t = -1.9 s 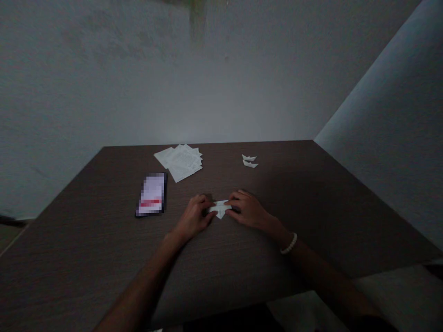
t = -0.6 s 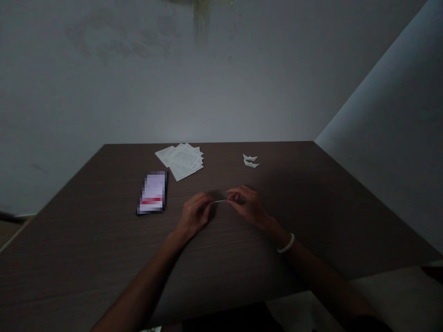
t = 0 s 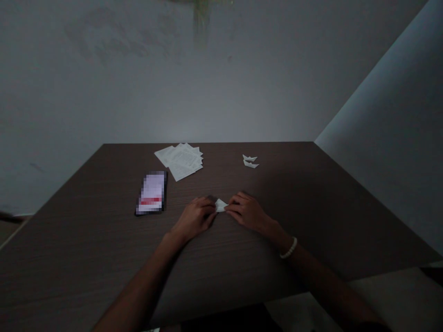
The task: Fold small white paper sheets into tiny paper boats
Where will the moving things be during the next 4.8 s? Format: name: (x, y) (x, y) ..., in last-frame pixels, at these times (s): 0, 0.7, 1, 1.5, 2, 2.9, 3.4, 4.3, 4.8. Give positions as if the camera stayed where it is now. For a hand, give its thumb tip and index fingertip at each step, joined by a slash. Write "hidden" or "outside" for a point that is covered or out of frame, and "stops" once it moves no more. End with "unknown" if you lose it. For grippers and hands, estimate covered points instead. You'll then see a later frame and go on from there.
left hand: (216, 213)/(217, 215) (218, 212)/(216, 216) (217, 212)/(214, 216) (219, 211)/(216, 215) (218, 211)/(215, 214) (217, 210)/(214, 212) (212, 210)/(208, 213) (213, 210)/(211, 212) (214, 213)/(220, 209)

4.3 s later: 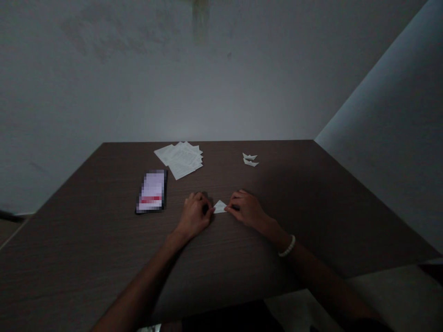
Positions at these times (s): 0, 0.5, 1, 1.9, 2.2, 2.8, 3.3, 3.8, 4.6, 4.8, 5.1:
left hand: (213, 209)/(211, 211) (214, 211)/(220, 208) (214, 215)/(223, 212) (221, 218)/(223, 216) (221, 217)/(223, 216) (220, 216)/(222, 216) (210, 211)/(220, 209) (219, 209)/(216, 204) (207, 204)/(210, 204) (207, 205)/(212, 203) (212, 208)/(213, 205)
right hand: (226, 209)/(229, 210) (226, 207)/(228, 206) (230, 205)/(230, 203) (227, 206)/(227, 207) (226, 208)/(227, 207) (238, 199)/(238, 201) (230, 217)/(225, 216) stops

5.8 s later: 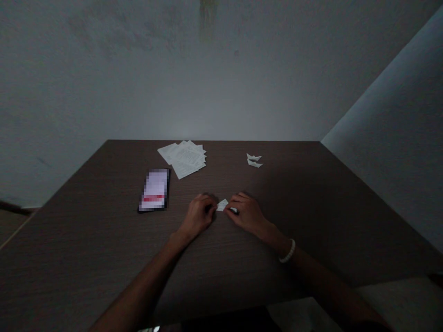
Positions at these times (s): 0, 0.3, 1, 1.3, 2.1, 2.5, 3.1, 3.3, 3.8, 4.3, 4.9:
right hand: (225, 210)/(226, 211) (223, 208)/(225, 210) (239, 203)/(236, 203) (230, 206)/(229, 200) (230, 206)/(232, 207) (229, 207)/(230, 208) (232, 205)/(228, 209) (234, 206)/(228, 210) (231, 219)/(225, 213) (228, 216)/(227, 218) (228, 217)/(220, 216)

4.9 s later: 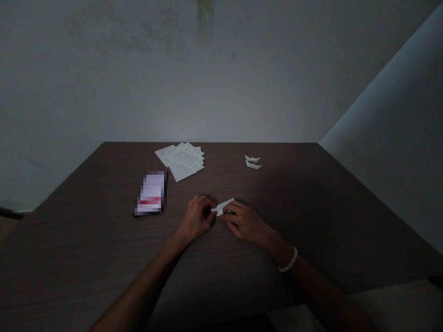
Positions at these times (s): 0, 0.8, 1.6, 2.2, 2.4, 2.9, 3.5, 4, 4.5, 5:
left hand: (214, 212)/(216, 211) (207, 212)/(216, 210) (213, 212)/(216, 209) (215, 213)/(215, 214) (213, 211)/(214, 212) (221, 220)/(224, 213) (216, 217)/(220, 214) (215, 214)/(217, 214) (213, 215)/(219, 213) (218, 217)/(221, 217)
right hand: (227, 221)/(218, 220) (226, 222)/(215, 218) (226, 221)/(217, 219) (232, 209)/(225, 204) (233, 208)/(228, 204) (231, 207)/(229, 204) (229, 212)/(225, 200) (231, 214)/(227, 213) stops

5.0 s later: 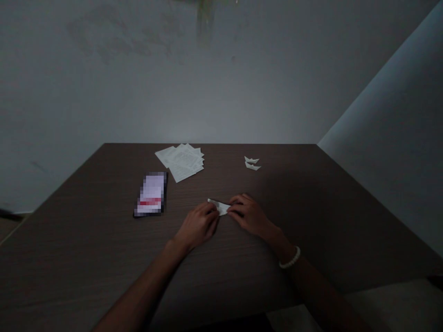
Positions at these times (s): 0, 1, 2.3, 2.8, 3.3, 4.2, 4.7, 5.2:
left hand: (217, 218)/(220, 218) (223, 226)/(228, 218) (224, 226)/(228, 216) (224, 225)/(227, 217) (224, 226)/(227, 217) (224, 225)/(227, 217) (208, 209)/(215, 201) (210, 209)/(215, 212)
right hand: (230, 212)/(227, 213) (230, 209)/(228, 211) (229, 209)/(230, 209) (233, 206)/(232, 208) (233, 205)/(233, 206) (233, 204)/(231, 201) (231, 208)/(230, 207) (232, 209)/(228, 211)

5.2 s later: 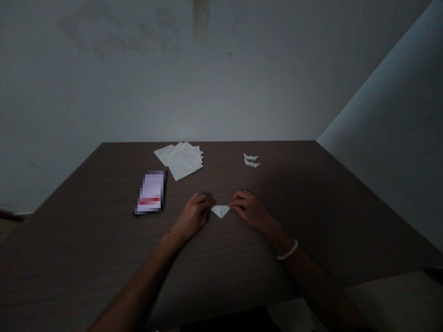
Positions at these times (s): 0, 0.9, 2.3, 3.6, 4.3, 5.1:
right hand: (232, 206)/(227, 208) (227, 210)/(225, 205) (231, 206)/(228, 202) (234, 203)/(231, 206) (228, 207)/(225, 210) (226, 214)/(222, 214)

